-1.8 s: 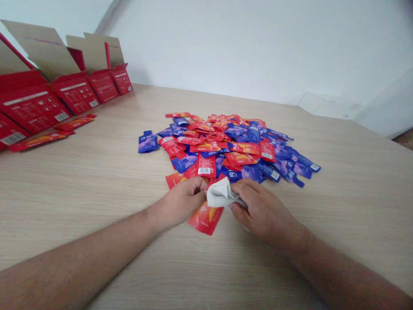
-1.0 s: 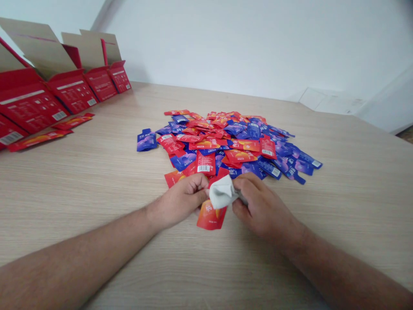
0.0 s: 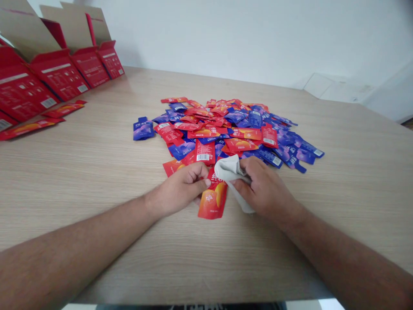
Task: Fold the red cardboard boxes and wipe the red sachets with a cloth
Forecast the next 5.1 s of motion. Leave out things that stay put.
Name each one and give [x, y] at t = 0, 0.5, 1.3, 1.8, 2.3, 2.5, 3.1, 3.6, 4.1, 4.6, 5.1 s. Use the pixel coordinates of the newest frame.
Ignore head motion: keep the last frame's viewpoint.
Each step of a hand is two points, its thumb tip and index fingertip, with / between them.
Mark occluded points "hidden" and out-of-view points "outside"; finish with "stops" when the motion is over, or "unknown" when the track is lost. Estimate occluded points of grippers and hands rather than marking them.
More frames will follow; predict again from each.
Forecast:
red and orange sachet: [214, 192] [214, 199] [212, 201] [213, 195] [214, 190] [213, 188] [212, 182] [213, 181] [210, 181] [211, 178] [212, 182]
white cloth: [232, 177] [229, 182] [221, 192] [233, 175] [220, 192] [217, 197] [214, 203] [218, 195] [218, 202] [225, 187] [211, 208]
left hand: [215, 182]/[206, 185] [219, 191]/[210, 191] [218, 190]/[207, 192] [215, 184]/[207, 187] [216, 183]/[205, 185] [216, 181]/[203, 183] [215, 176]/[202, 179] [214, 174]/[202, 177] [213, 174]/[202, 175] [212, 173]/[202, 174] [214, 174]/[202, 178]
right hand: [231, 184]/[233, 179] [232, 182]/[234, 178] [230, 190]/[230, 186] [232, 180]/[235, 176] [229, 194]/[228, 189] [227, 198]/[227, 193] [223, 206]/[219, 200] [226, 200]/[223, 194] [225, 202]/[226, 198] [225, 194]/[225, 189] [222, 205]/[221, 201]

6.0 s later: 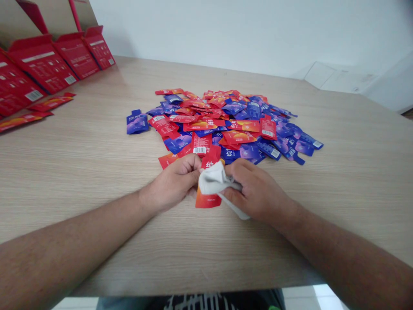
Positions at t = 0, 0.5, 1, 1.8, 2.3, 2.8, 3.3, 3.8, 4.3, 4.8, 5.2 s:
red and orange sachet: [210, 179] [210, 178] [210, 177] [212, 185] [212, 190] stops
white cloth: [218, 183] [217, 185] [210, 198] [221, 180] [220, 181] [232, 166] [226, 175] [221, 180] [231, 168] [227, 173] [229, 170]
left hand: [212, 171]/[200, 174] [213, 170]/[201, 174] [211, 169]/[200, 172] [214, 177]/[202, 180] [216, 182]/[203, 182] [214, 176]/[202, 180] [216, 181]/[203, 183] [216, 183]/[204, 183] [215, 178]/[202, 181] stops
right hand: [223, 188]/[222, 182] [223, 190]/[220, 183] [221, 198]/[218, 192] [224, 185]/[226, 180] [226, 180]/[228, 175] [228, 172]/[232, 167] [227, 178]/[230, 173] [226, 180]/[229, 175] [227, 174]/[232, 170] stops

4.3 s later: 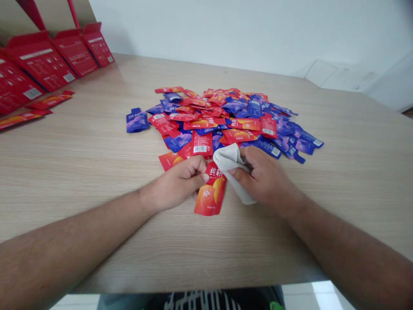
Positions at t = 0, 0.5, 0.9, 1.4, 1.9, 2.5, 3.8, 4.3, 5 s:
red and orange sachet: [212, 187] [212, 189] [212, 188] [212, 189] [211, 192] [212, 191] [201, 176] [209, 193] [216, 185]
white cloth: [232, 166] [227, 171] [230, 169] [227, 171] [219, 182] [221, 180] [260, 155] [242, 178] [225, 179]
left hand: [215, 176]/[203, 180] [216, 180]/[204, 182] [214, 178]/[204, 180] [217, 180]/[203, 182] [217, 182]/[204, 183] [217, 183]/[204, 184] [208, 165]/[207, 168] [219, 178]/[222, 185] [218, 178]/[207, 182]
right hand: [227, 172]/[233, 168] [227, 176]/[232, 172] [227, 175]/[233, 171] [228, 177]/[231, 173] [226, 182]/[229, 177] [226, 181]/[228, 176] [254, 141]/[244, 139] [231, 174]/[230, 164] [227, 183]/[233, 180]

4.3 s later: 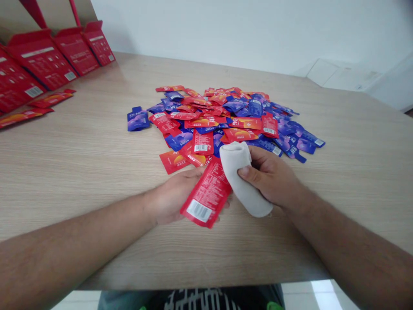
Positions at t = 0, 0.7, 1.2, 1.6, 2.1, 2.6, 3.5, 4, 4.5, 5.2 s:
red and orange sachet: [209, 191] [217, 184] [216, 174] stops
white cloth: [243, 177] [226, 178] [219, 186] [221, 181] [217, 193] [215, 196] [219, 182] [221, 180] [215, 193] [214, 194]
left hand: [219, 177]/[223, 183] [219, 177]/[208, 181] [216, 170]/[205, 174] [214, 168]/[204, 173] [214, 168]/[204, 173] [214, 168]/[204, 173] [215, 168]/[203, 172] [215, 169]/[204, 174] stops
right hand: [232, 172]/[230, 163] [228, 182]/[234, 179] [228, 191]/[227, 188] [227, 190]/[225, 185] [227, 194]/[225, 191] [227, 194]/[226, 191] [226, 188]/[227, 183] [227, 186]/[227, 181] [227, 192]/[227, 189] [226, 193]/[227, 189]

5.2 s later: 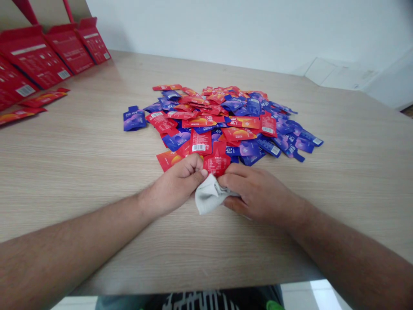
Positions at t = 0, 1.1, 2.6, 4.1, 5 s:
red and orange sachet: [215, 176] [213, 191] stops
white cloth: [212, 195] [229, 170] [227, 170] [232, 164] [230, 166]
left hand: [213, 170]/[203, 176] [215, 185]/[207, 188] [214, 184]/[206, 187] stops
right hand: [225, 193]/[225, 189] [227, 171]/[235, 169] stops

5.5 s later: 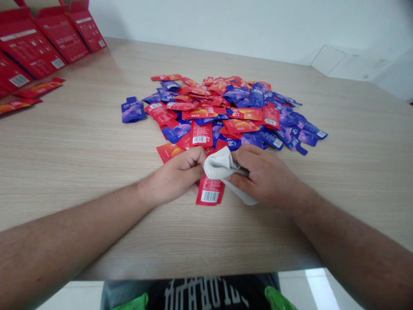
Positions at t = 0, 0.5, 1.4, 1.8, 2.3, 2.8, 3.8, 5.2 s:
white cloth: [223, 169] [203, 206] [222, 171] [232, 157] [209, 198] [214, 182] [228, 164] [209, 190]
left hand: [214, 169]/[203, 172] [211, 164]/[202, 167] [217, 174]/[207, 175] [216, 175]/[205, 177] [214, 169]/[204, 171] [212, 165]/[201, 167] [217, 178]/[207, 178] [213, 167]/[202, 166]
right hand: [225, 175]/[231, 173] [218, 201]/[219, 197] [225, 172]/[232, 166] [227, 163]/[237, 160] [222, 194]/[225, 192] [219, 193]/[223, 187] [225, 167]/[234, 163] [217, 195]/[220, 190]

